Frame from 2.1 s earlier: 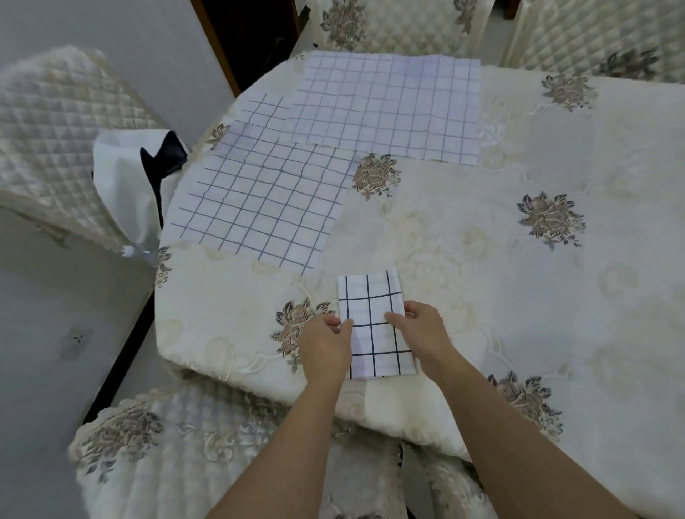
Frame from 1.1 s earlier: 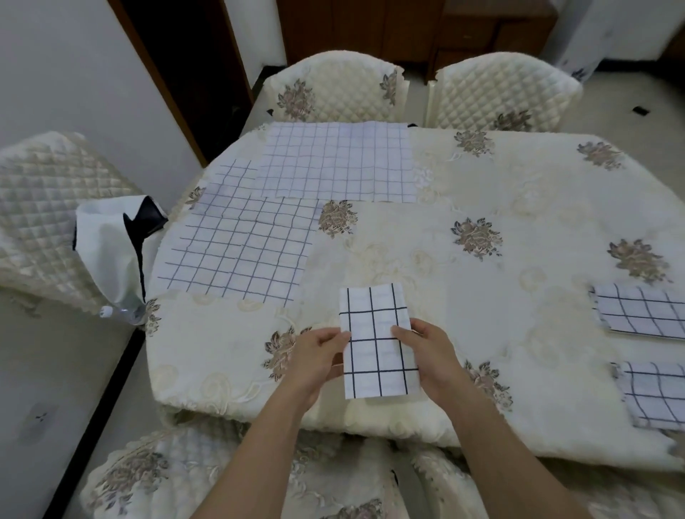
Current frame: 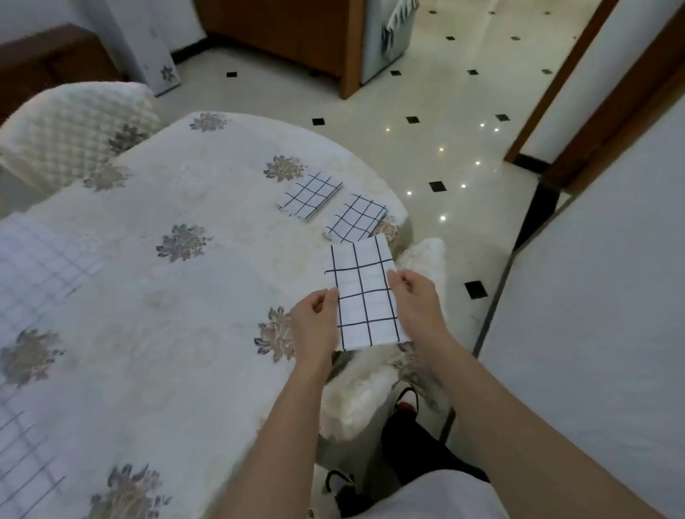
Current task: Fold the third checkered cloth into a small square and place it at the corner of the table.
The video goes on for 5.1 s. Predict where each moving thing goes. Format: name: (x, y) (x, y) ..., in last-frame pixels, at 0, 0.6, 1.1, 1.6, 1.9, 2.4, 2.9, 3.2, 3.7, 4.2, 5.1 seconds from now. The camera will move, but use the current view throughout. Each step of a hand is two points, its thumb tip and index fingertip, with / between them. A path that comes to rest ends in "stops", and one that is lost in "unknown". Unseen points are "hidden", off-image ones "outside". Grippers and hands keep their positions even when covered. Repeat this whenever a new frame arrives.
folded white checkered cloth: (366, 293) (509, 190) (564, 123) (540, 81) (511, 47) (438, 18) outside outside (238, 18) (236, 43) (262, 102)
left hand: (335, 289)/(342, 297) (464, 199)/(471, 208) (513, 148)/(520, 153) (498, 110)/(502, 113) (475, 82)/(481, 81) (410, 59)/(415, 60) (345, 39)/(349, 40) (307, 54)/(309, 54) (235, 84)/(238, 83) (247, 120)/(246, 118) (276, 173)/(280, 175)
right hand: (391, 272)/(393, 298) (512, 209)/(506, 228) (552, 160)/(554, 171) (531, 116)/(526, 129) (505, 87)/(505, 93) (431, 55)/(430, 62) (354, 33)/(357, 39) (311, 48)/(315, 52) (229, 71)/(236, 75) (225, 112)/(233, 113) (254, 157)/(255, 149)

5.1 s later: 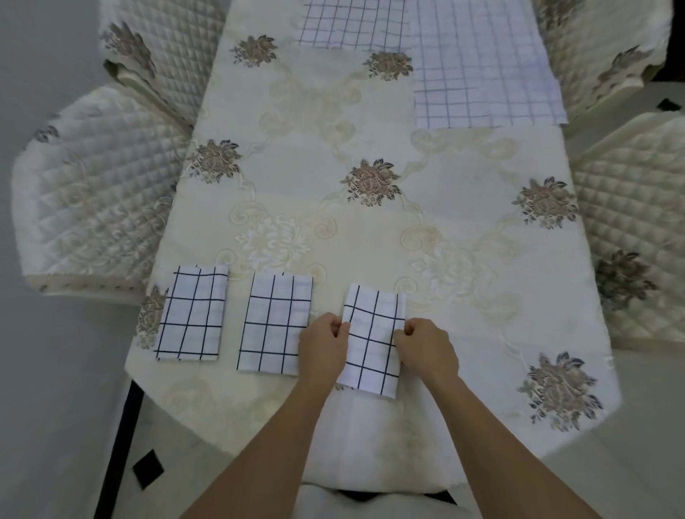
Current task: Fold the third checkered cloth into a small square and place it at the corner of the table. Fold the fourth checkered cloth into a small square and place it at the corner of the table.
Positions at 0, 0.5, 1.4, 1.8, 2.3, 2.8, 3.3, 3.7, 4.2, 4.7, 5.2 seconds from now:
folded white checkered cloth: (371, 340) (370, 325) stops
left hand: (343, 322)/(342, 330) (329, 322)/(321, 336) (532, 185)/(486, 128) outside/(652, 99) outside outside outside outside outside outside outside
right hand: (404, 337)/(408, 346) (414, 333)/(418, 340) (563, 202)/(590, 135) outside outside outside outside outside outside outside outside

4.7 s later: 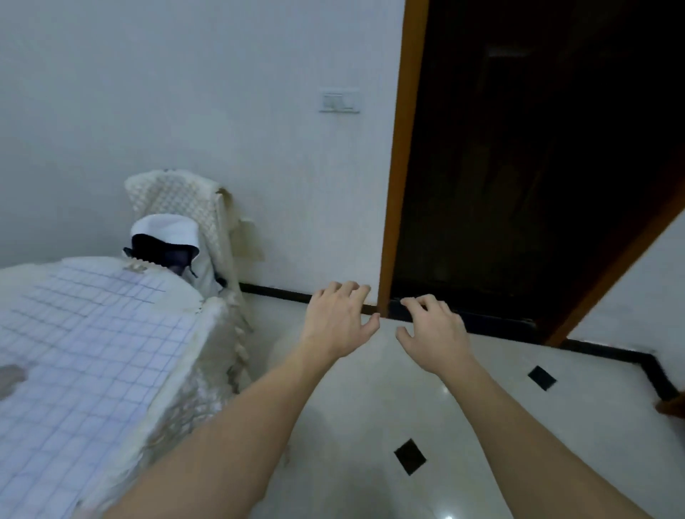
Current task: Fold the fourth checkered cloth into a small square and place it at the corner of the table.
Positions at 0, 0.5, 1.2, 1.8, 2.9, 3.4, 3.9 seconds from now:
white checkered cloth: (86, 401) (86, 401) (86, 401) (88, 400) (85, 395) (77, 401) (71, 409)
left hand: (378, 313)/(366, 289) (226, 281)/(206, 272) (69, 340)/(46, 347) (136, 415)/(100, 410) (71, 481)/(74, 461) (43, 481)/(72, 477) (10, 497)/(26, 484)
right hand: (398, 325)/(403, 302) (249, 285)/(245, 268) (111, 330)/(94, 321) (155, 389)/(116, 384) (161, 348)/(135, 362) (159, 358)/(148, 369) (135, 338)/(127, 354)

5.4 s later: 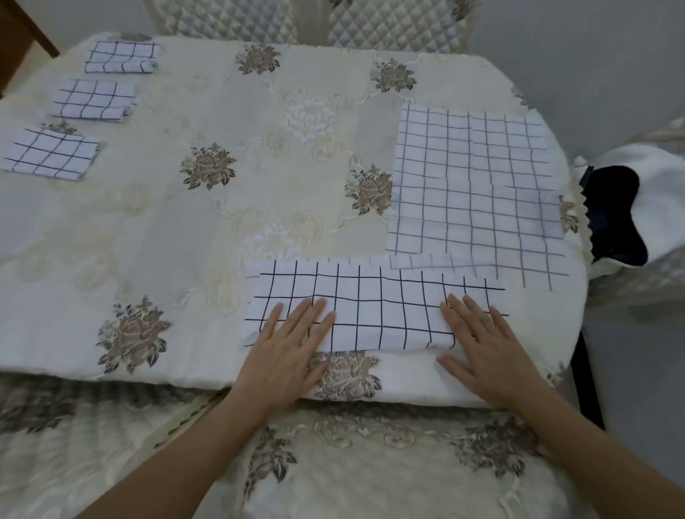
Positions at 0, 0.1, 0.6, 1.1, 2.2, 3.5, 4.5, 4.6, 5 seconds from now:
white checkered cloth: (375, 305) (374, 306) (371, 304) (375, 303) (376, 299) (368, 301) (365, 303) (371, 297) (398, 316)
left hand: (326, 360)/(325, 314) (326, 358)/(322, 313) (316, 353)/(315, 312) (368, 313)/(363, 278) (339, 316)/(334, 280) (335, 298)/(327, 265) (376, 304)/(371, 268) (409, 300)/(411, 274) (477, 289)/(497, 279)
right hand: (443, 354)/(449, 308) (445, 350)/(454, 307) (452, 322)/(458, 287) (378, 311)/(388, 279) (444, 286)/(458, 255) (429, 278)/(443, 245) (491, 283)/(514, 256) (516, 303)/(535, 284) (498, 298)/(506, 294)

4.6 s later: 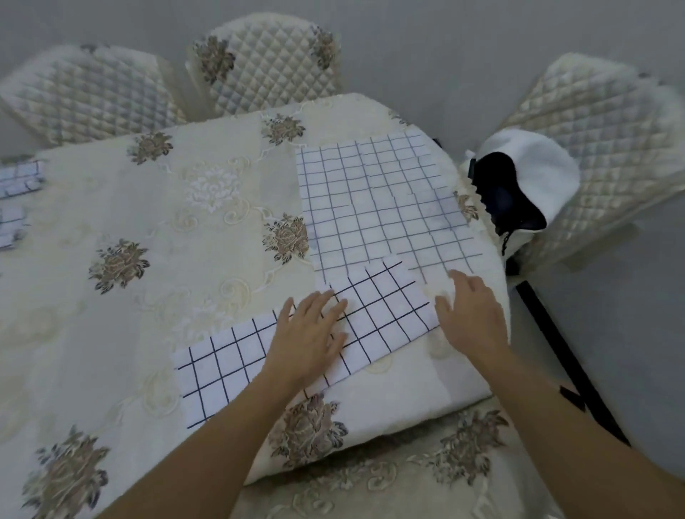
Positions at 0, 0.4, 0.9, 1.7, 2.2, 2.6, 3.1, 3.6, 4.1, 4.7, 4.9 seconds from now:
white checkered cloth: (308, 340) (343, 349) (348, 339) (362, 332) (367, 323) (306, 343) (260, 365) (284, 360) (281, 358) (280, 359) (288, 355)
left hand: (344, 332)/(342, 304) (408, 297)/(423, 282) (413, 294)/(427, 280) (429, 283)/(448, 270) (438, 257)/(440, 257) (372, 259)/(379, 259) (249, 338)/(263, 332) (233, 381)/(249, 371) (223, 383)/(243, 374) (304, 351)/(280, 315) (308, 351)/(279, 317)
right hand: (443, 300)/(454, 277) (427, 300)/(434, 293) (418, 284)/(428, 299) (442, 289)/(451, 279) (450, 262)/(458, 281) (396, 284)/(396, 307) (290, 392)/(289, 371) (267, 427)/(269, 409) (255, 442)/(257, 419) (300, 335)/(309, 302) (299, 342)/(308, 299)

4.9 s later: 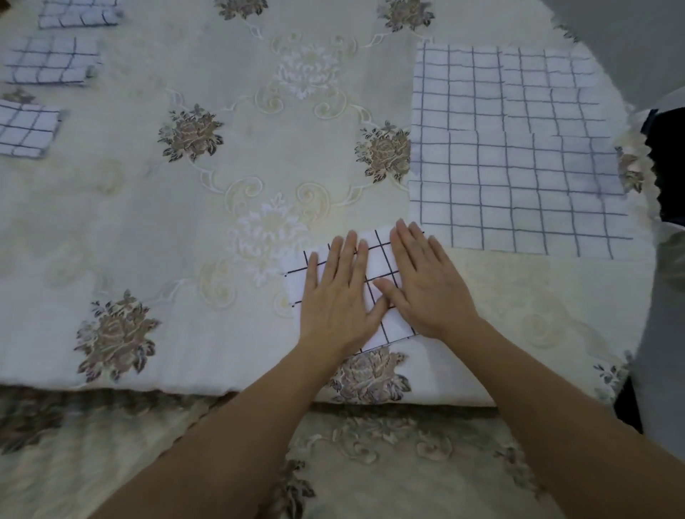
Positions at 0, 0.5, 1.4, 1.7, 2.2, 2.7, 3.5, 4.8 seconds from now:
white checkered cloth: (364, 289) (369, 291) (369, 289) (372, 288) (370, 298) (367, 306) (407, 295) (466, 269)
left hand: (385, 290)/(359, 243) (381, 298)/(352, 254) (366, 294)/(332, 251) (356, 303)/(316, 257) (376, 289)/(390, 246) (426, 267)/(444, 263) (472, 259)/(475, 256) (476, 300)/(490, 293)
right hand: (379, 278)/(397, 232) (378, 288)/(394, 241) (386, 279)/(404, 230) (396, 275)/(417, 226) (457, 301)/(479, 270) (448, 292)/(462, 287) (474, 279)/(496, 272) (525, 271)/(520, 270)

